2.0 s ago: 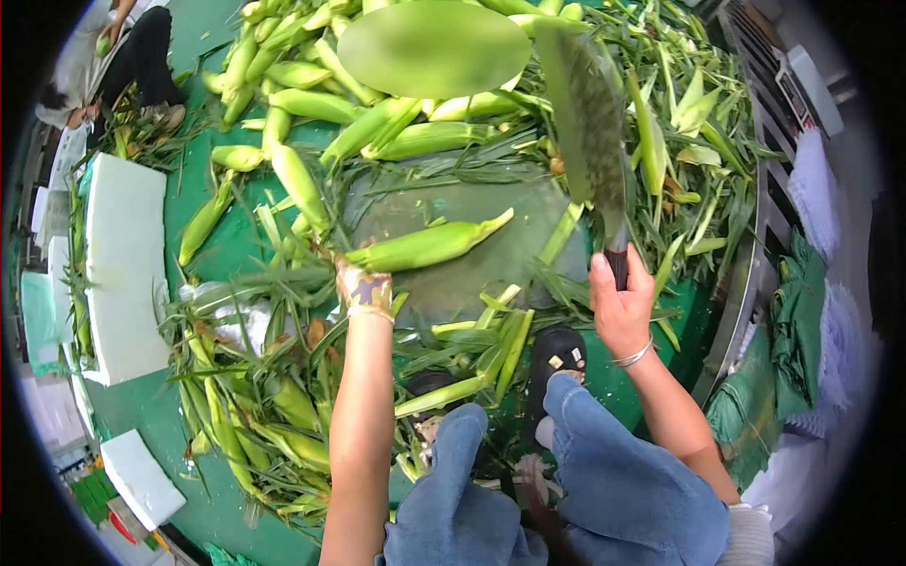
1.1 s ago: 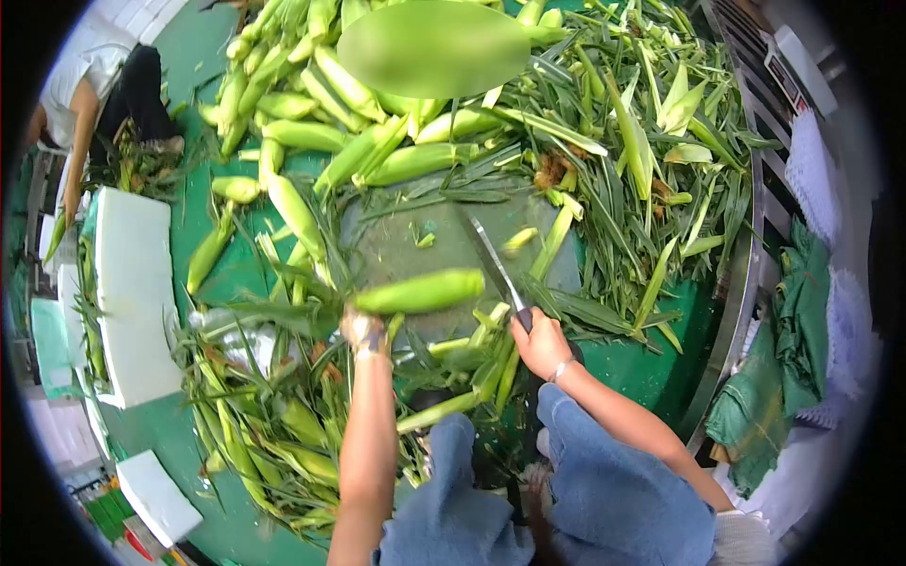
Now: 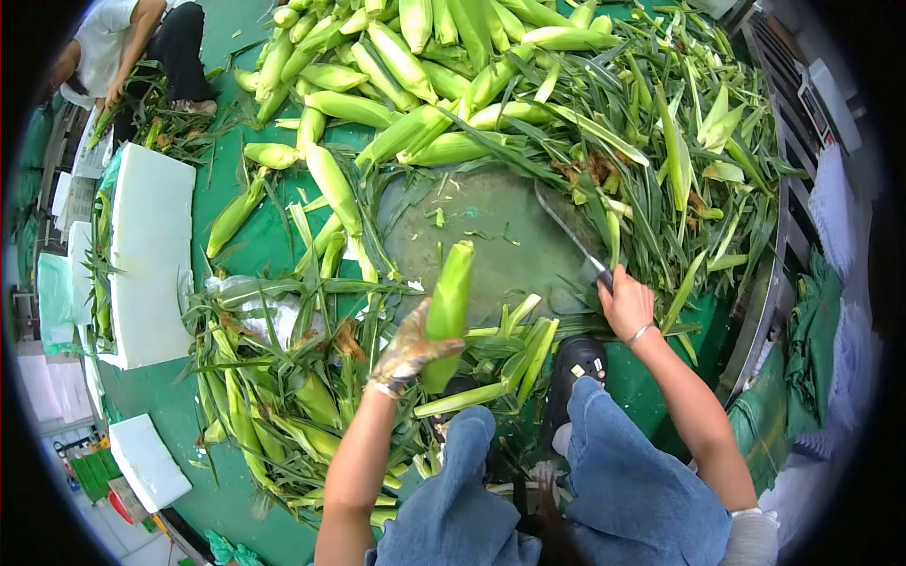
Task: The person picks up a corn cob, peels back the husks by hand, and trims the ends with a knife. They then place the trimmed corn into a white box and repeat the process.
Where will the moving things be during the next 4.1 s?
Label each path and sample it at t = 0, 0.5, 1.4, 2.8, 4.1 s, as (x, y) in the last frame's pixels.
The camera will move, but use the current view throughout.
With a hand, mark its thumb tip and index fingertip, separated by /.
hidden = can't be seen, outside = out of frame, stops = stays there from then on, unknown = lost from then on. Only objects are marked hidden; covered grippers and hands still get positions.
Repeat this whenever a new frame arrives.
cleaver with a black handle: (571, 238) (575, 250) (575, 250) (500, 317) (559, 224)
corn cob in green husk: (447, 314) (481, 312) (475, 318) hidden hidden
corn cob in green husk: hidden hidden hidden (315, 390) (475, 297)
left hand: (464, 347)/(449, 299) (471, 318)/(482, 300) (504, 365)/(500, 327) (334, 403)/(298, 395) (464, 327)/(450, 298)
right hand: (597, 289)/(610, 282) (510, 298)/(513, 334) (536, 349)/(545, 364) (536, 372)/(554, 369) (573, 313)/(589, 311)

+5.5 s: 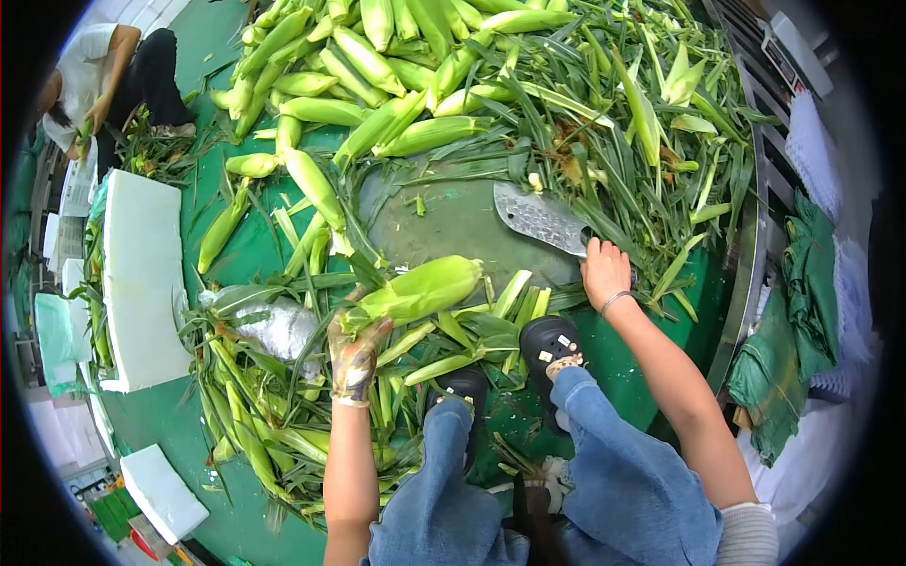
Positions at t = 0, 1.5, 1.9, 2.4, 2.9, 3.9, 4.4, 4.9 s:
cleaver with a black handle: (545, 224) (531, 226) (531, 226) (526, 227) (536, 244) (474, 283) (522, 134) (560, 189)
corn cob in green husk: (418, 291) (448, 241) (323, 153) hidden hidden (294, 139) stops
corn cob in green husk: hidden (335, 393) (335, 393) (335, 393) (336, 405) (440, 289) (453, 260) (438, 247)
left hand: (391, 322)/(368, 285) (452, 272)/(443, 257) (286, 129)/(295, 129) (317, 344)/(311, 336) (350, 416)/(334, 413) (436, 316)/(425, 290) (477, 263)/(464, 237) (423, 226)/(418, 217)
right hand: (580, 269)/(591, 255) (505, 328)/(504, 341) (695, 187)/(709, 165) (575, 274)/(577, 253) (582, 278)/(592, 270) (522, 319)/(543, 306) (539, 245)/(557, 256) (574, 250)/(585, 274)

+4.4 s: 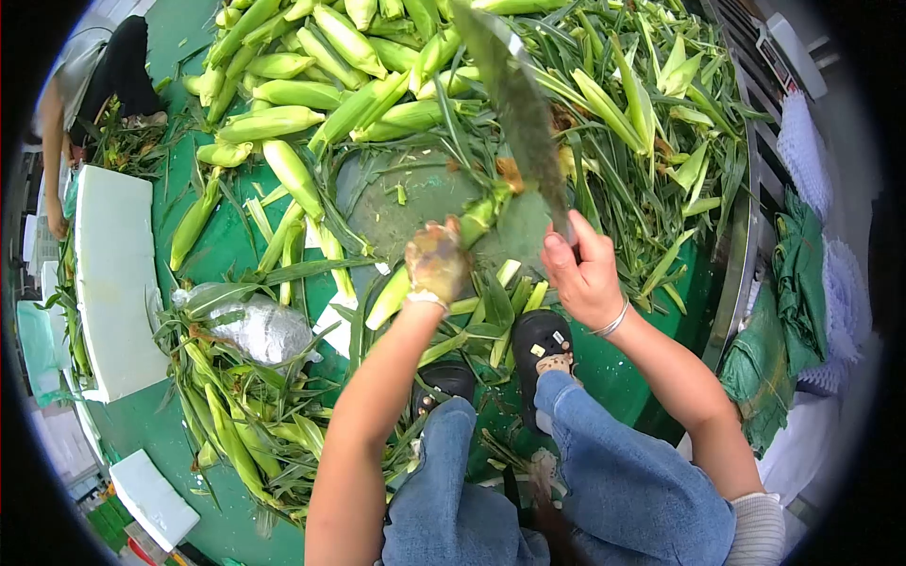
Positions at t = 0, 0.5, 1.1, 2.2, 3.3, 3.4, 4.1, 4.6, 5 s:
cleaver with a black handle: (524, 120) (558, 179) (499, 220) (581, 236) (534, 197) (547, 150) (495, 196) (570, 207) (576, 97)
corn cob in green husk: (439, 255) (427, 245) (392, 257) hidden hidden hidden hidden hidden hidden
corn cob in green husk: hidden hidden hidden (291, 454) (415, 267) (433, 260) (478, 298) (418, 229) (405, 281)
left hand: (464, 255)/(449, 228) (408, 219)/(401, 208) (373, 270)/(353, 250) (139, 258)/(145, 251) (361, 332)/(357, 309) (373, 320)/(368, 303) (461, 360)/(454, 363) (425, 262)/(405, 222) (411, 306)/(399, 299)
right hand: (538, 241)/(555, 253) (570, 244)/(580, 270) (540, 260)/(558, 265) (611, 279)/(614, 301) (572, 270)/(594, 284) (571, 250)/(593, 264) (535, 236)/(548, 237) (580, 268)/(595, 281) (539, 249)/(536, 246)

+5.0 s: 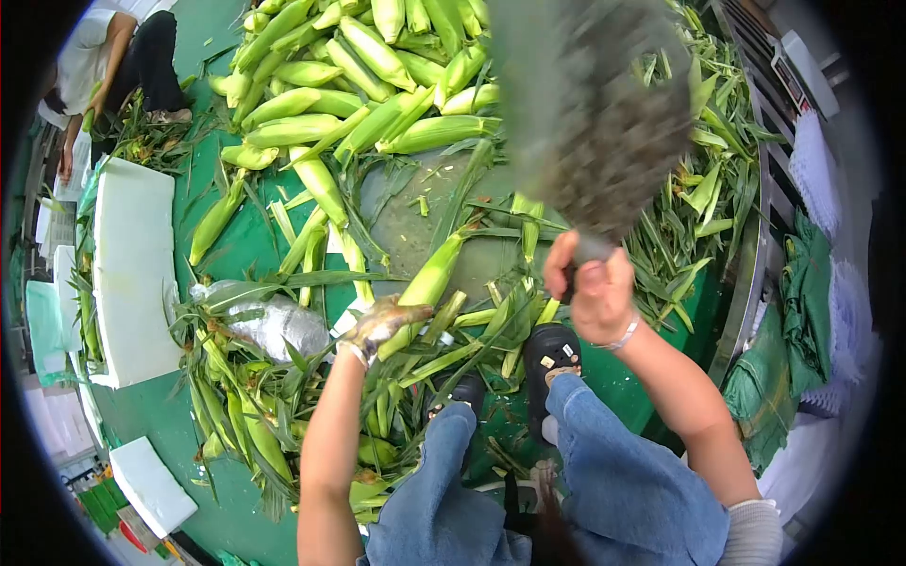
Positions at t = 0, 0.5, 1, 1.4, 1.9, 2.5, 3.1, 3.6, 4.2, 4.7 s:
cleaver with a black handle: (595, 127) (440, 248) (611, 239) (528, 265) (442, 241) (428, 316) (469, 317) (493, 309) (545, 245) (576, 210)
corn cob in green husk: (425, 290) (406, 314) (332, 269) hidden hidden hidden hidden hidden hidden hidden
corn cob in green husk: hidden hidden hidden hidden hidden (329, 496) (329, 496) (340, 514) (452, 264) (401, 273)
left hand: (430, 314)/(417, 307) (399, 344)/(381, 321) (330, 274)/(354, 255) (232, 223)/(235, 207) (293, 461)/(287, 457) (357, 484)/(349, 478) (367, 511)/(359, 503) (345, 542)/(328, 526) (436, 324)/(415, 299) (397, 327)/(406, 330)
right hand: (555, 266)/(551, 263) (494, 288)/(518, 291) (664, 264)/(653, 293) (567, 331)/(574, 296) (492, 405)/(513, 338) (519, 349)/(518, 341) (570, 328)/(568, 330) (576, 340)/(578, 337) (583, 319)/(598, 318) (578, 262)/(591, 272)

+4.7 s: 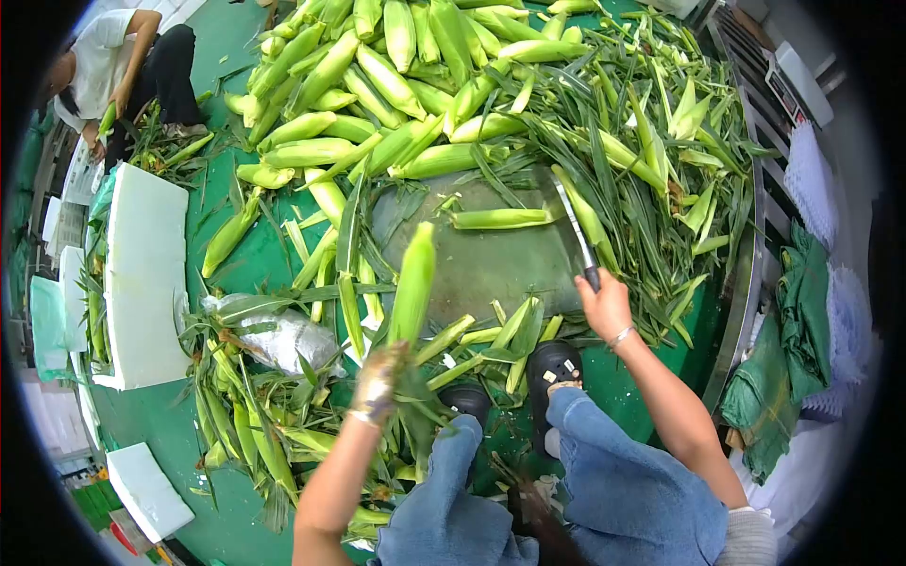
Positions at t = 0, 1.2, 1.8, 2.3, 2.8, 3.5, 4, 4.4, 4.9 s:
cleaver with a black handle: (573, 229) (586, 260) (586, 257) (589, 266) (565, 289) (559, 282) stops
corn cob in green husk: (412, 290) (395, 271) hidden hidden hidden hidden hidden hidden hidden
corn cob in green husk: hidden hidden hidden hidden hidden (618, 477) outside (636, 508) (533, 532)
left hand: (407, 341)/(416, 345) (427, 304)/(418, 286) (264, 352)/(270, 349) (349, 482)/(338, 469) (201, 487)/(150, 417) (662, 485)/(665, 410) (759, 503)/(722, 459) (704, 512)/(688, 430) (612, 552)/(610, 424)
right hand: (578, 280)/(590, 290) (599, 312)/(611, 319) (595, 315)/(605, 318) (593, 333)/(599, 335) (603, 361)/(611, 337) outside/(765, 544) outside/(697, 554) (659, 500)/(712, 375) (669, 368)/(630, 329)

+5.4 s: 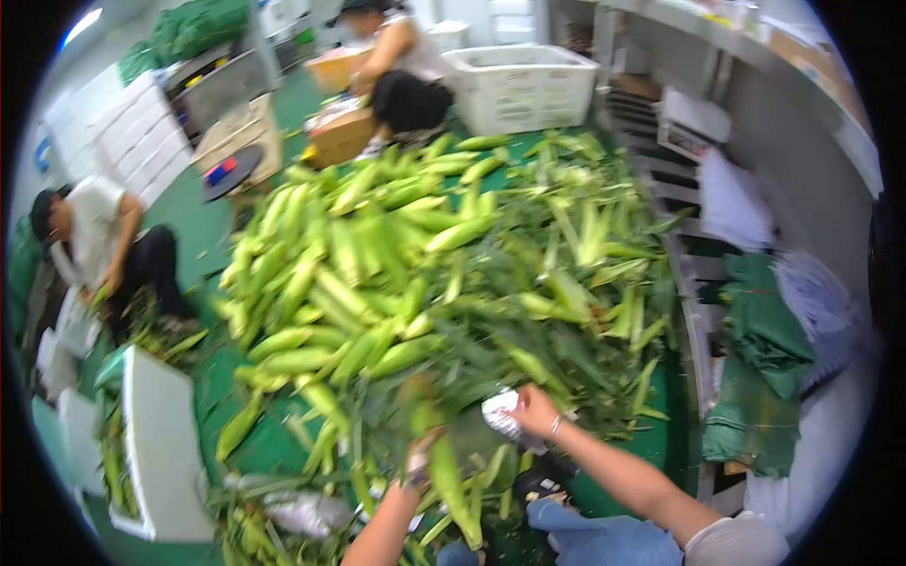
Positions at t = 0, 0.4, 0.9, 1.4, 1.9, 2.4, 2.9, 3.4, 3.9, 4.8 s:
cleaver with a black handle: (507, 417) (530, 428) (525, 479) (474, 451) (500, 425) (465, 377) (460, 402) (479, 416) (481, 421) (461, 436)
corn cob in green husk: (442, 460) (503, 378) (445, 444) (442, 456) (441, 452) (436, 463) (438, 468) (430, 472) (413, 461) (388, 467)
left hand: (437, 429)/(444, 429) (505, 384)/(493, 363) (461, 461)/(441, 448) (457, 465)/(439, 456) (450, 463)/(429, 451) (442, 461)/(453, 452) (450, 456)/(448, 454) (444, 468)/(431, 461) (425, 460)/(413, 450) (398, 475)/(370, 460)
right hand: (500, 416)/(515, 402) (541, 461)/(551, 450) (546, 495)/(551, 491) (510, 476)/(522, 467) (519, 461)/(529, 463) (501, 438)/(512, 433) (493, 441)/(509, 441) (506, 440)/(521, 439) (515, 445)/(529, 448) (504, 454)/(512, 441)

